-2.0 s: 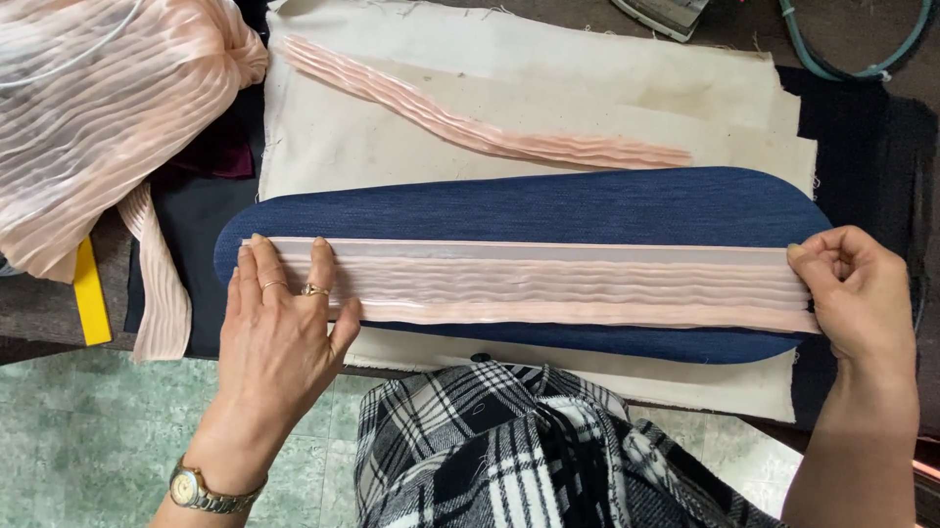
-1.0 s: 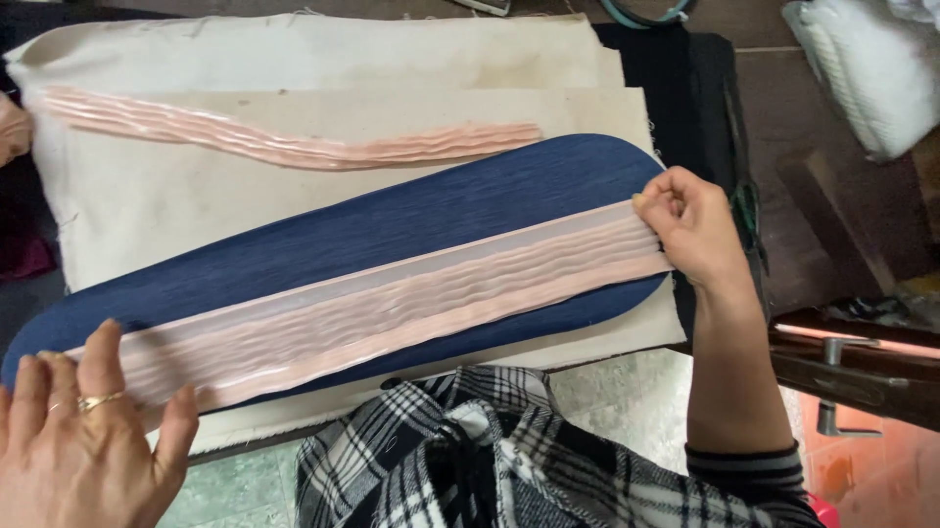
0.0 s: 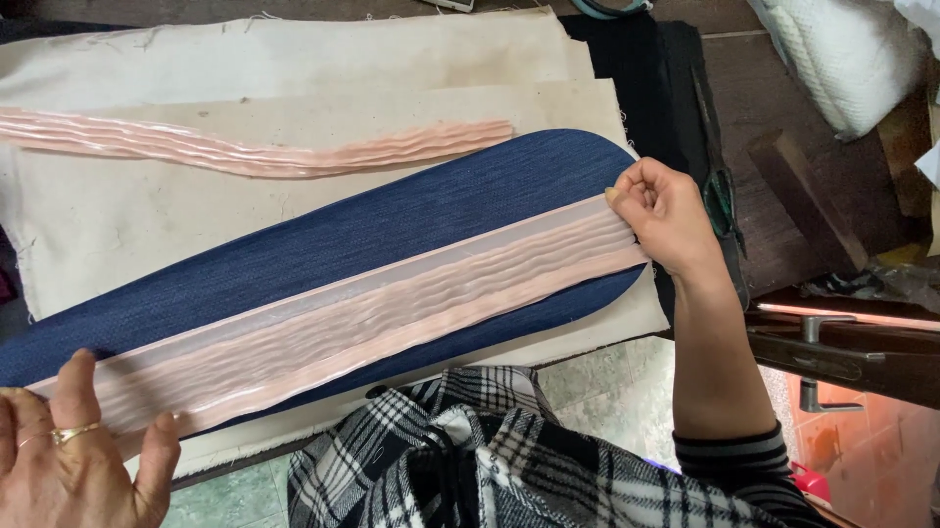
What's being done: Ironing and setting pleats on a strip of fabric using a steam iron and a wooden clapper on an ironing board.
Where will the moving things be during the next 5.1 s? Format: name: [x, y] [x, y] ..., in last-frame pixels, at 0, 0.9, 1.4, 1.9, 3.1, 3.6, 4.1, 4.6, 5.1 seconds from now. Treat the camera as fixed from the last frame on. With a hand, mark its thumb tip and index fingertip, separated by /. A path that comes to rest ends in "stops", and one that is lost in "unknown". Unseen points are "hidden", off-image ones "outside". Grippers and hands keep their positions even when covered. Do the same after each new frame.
left hand: [166, 417]/[77, 353] [196, 426]/[145, 339] [194, 421]/[142, 341] [225, 410]/[155, 328] [544, 293]/[519, 235] [542, 298]/[519, 237] [543, 300]/[518, 239] [540, 303]/[518, 240] [551, 297]/[520, 234]
right hand: [609, 190]/[620, 202] [609, 191]/[620, 204] [608, 194]/[615, 203] [606, 190]/[615, 201] [613, 195]/[613, 183] [537, 261]/[513, 223] [621, 225]/[601, 196] [551, 264]/[527, 231] [610, 233]/[592, 212]

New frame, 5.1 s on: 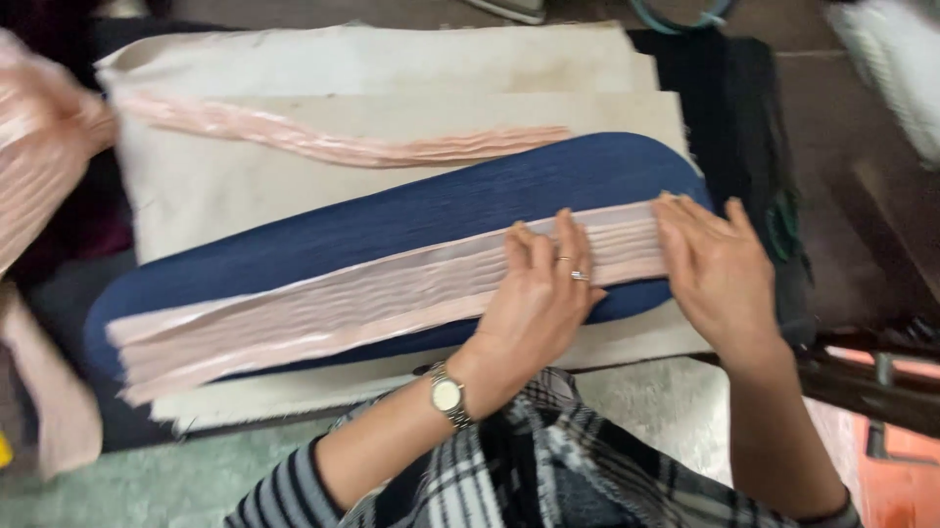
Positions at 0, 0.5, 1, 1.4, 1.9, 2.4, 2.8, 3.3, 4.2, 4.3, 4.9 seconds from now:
wide pink pleated fabric strip: [404, 293] [433, 282] [435, 282] [438, 281] [435, 278] [429, 286] [414, 290] [412, 294] [420, 297] stops
left hand: [603, 288]/[578, 222] [593, 286]/[575, 220] [521, 301]/[497, 240] [495, 301]/[466, 245] [580, 302]/[554, 232] [621, 289]/[593, 220] [627, 284]/[598, 220] [638, 295]/[623, 225] [651, 309]/[650, 230] stops
right hand: [669, 229]/[651, 209] [616, 276]/[591, 209] [616, 275]/[591, 208] [614, 274]/[590, 209] [615, 272]/[592, 205] [618, 270]/[595, 210] [620, 269]/[618, 205] [649, 252]/[657, 206] [681, 185]/[680, 198] [668, 190]/[674, 201] [685, 176]/[679, 210]

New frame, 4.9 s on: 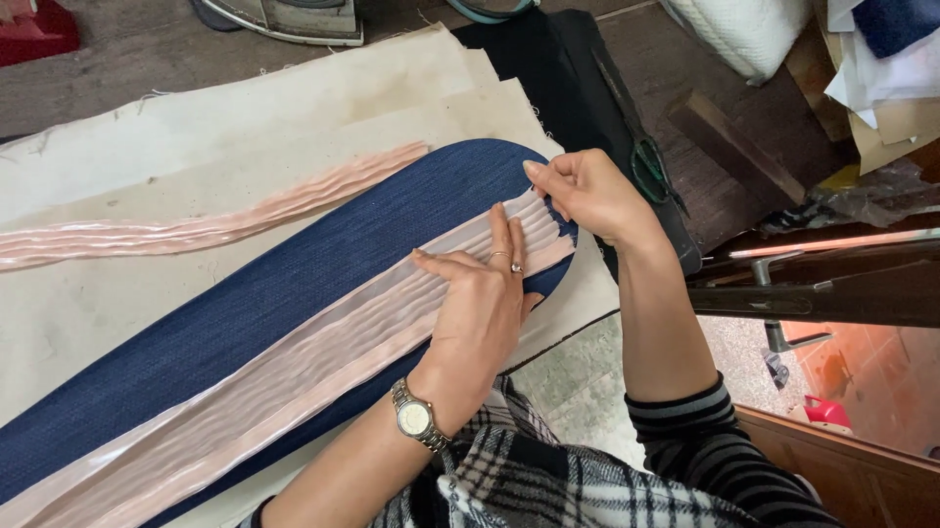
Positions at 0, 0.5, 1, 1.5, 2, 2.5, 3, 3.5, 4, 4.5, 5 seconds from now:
wide pink pleated fabric strip: [301, 374] [299, 379] [300, 376] [294, 375] [286, 380] [292, 373] [286, 365] [311, 353] [321, 340] [349, 320] [290, 378]
left hand: [535, 305]/[510, 230] [535, 307]/[511, 232] [537, 305]/[509, 231] [526, 312]/[487, 240] [522, 307]/[472, 238] [529, 303]/[475, 242] [533, 294]/[485, 228] [549, 283]/[512, 209] [545, 281]/[516, 207] [546, 283]/[529, 193] [551, 280]/[528, 203]
right hand: [529, 168]/[535, 200] [516, 200]/[519, 195] [519, 196]/[520, 191] [521, 193]/[519, 192] [519, 187]/[517, 188] [520, 189]/[518, 188] [521, 186]/[522, 181] [520, 186]/[526, 180] [521, 180]/[528, 174] [516, 172]/[544, 169] outside

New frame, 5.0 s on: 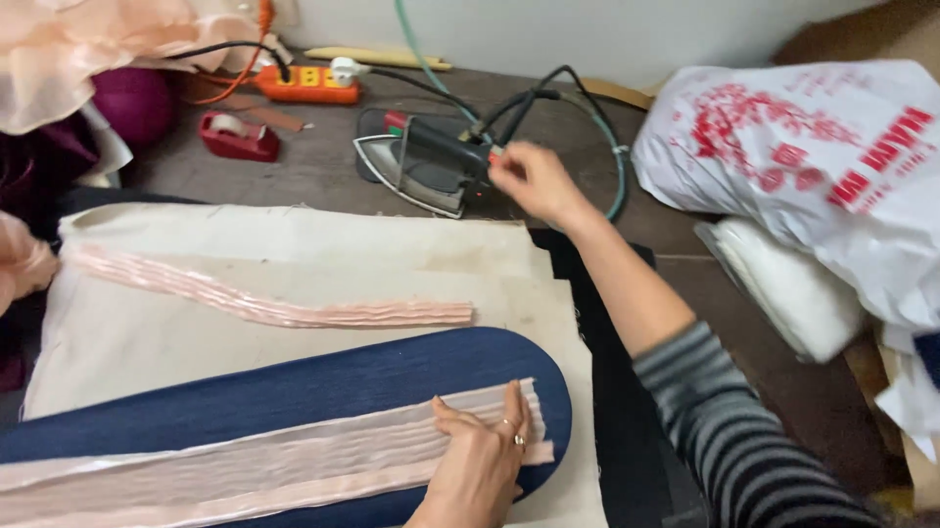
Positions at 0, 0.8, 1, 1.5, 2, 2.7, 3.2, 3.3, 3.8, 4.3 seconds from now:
wide pink pleated fabric strip: [257, 477] [237, 479] [251, 479] [284, 479] [298, 478] [292, 479] [283, 481] [281, 479] [263, 480] [258, 480]
steam iron with red knob: [423, 164] [425, 180] [461, 210] [603, 319] [604, 344] [582, 336] [543, 340] [533, 341] [486, 354] [511, 347]
left hand: [522, 488]/[527, 404] [517, 465]/[526, 396] [523, 479]/[522, 398] [520, 492]/[517, 404] [522, 494]/[519, 403] [525, 496]/[503, 411] [500, 473]/[444, 410] [487, 467]/[430, 413] [431, 466]/[371, 423] [403, 468]/[348, 425]
right hand: [493, 172]/[503, 180] [425, 173]/[435, 132] [451, 196]/[504, 203] [619, 310]/[623, 306] [636, 369]/[657, 336] [622, 367]/[636, 322] [576, 361]/[580, 314] [565, 361]/[561, 313] [504, 369]/[515, 303] [533, 353]/[539, 309]

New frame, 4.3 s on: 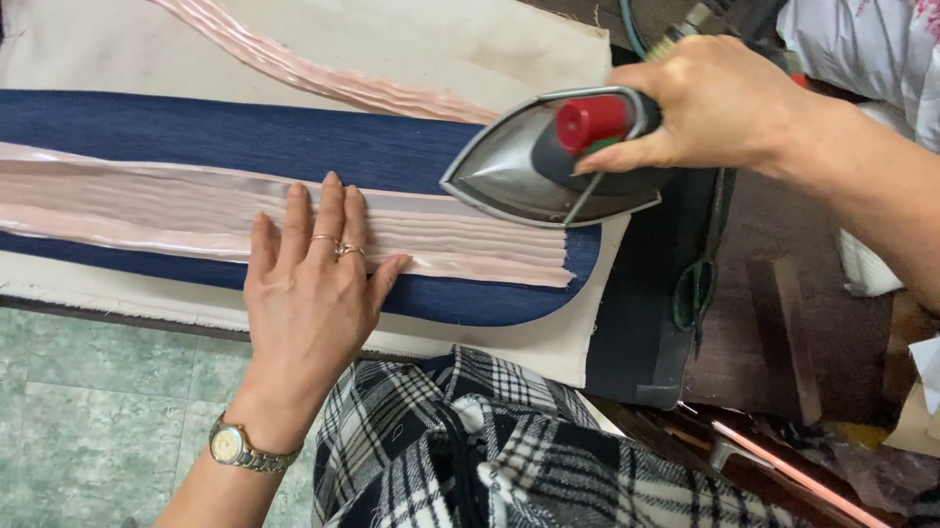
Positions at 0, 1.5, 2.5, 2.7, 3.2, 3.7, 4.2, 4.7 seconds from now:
wide pink pleated fabric strip: [242, 216] [199, 219] [217, 233] [207, 225] [200, 227] [187, 220] [173, 220] [167, 223]
steam iron with red knob: [566, 158] [561, 163] [405, 147] [353, 141] [227, 128] [93, 111] outside outside
left hand: [408, 254]/[354, 189] [283, 232]/[230, 178] [231, 237]/[180, 175] [193, 228]/[135, 170] [67, 209]/[0, 156] outside outside outside
right hand: [591, 170]/[616, 119] [593, 174]/[626, 132] [401, 147]/[439, 73] [333, 140]/[384, 67] [181, 124]/[264, 63] [29, 104]/[141, 41] outside outside

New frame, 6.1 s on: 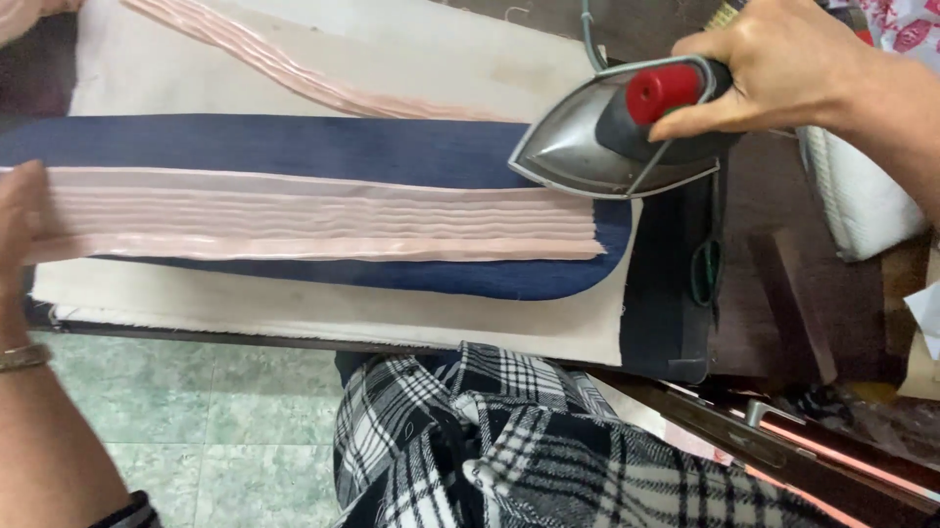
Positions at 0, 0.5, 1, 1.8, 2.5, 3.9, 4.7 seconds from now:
wide pink pleated fabric strip: hidden hidden [302, 231] [332, 227] [329, 232] hidden hidden
steam iron with red knob: [629, 129] [634, 156] [571, 142] [393, 126] [456, 137] outside outside
right hand: [659, 134]/[692, 86] [676, 177]/[685, 105] [601, 154]/[606, 96] [343, 135]/[403, 65] [433, 148]/[476, 94] outside [753, 284]/[793, 283]

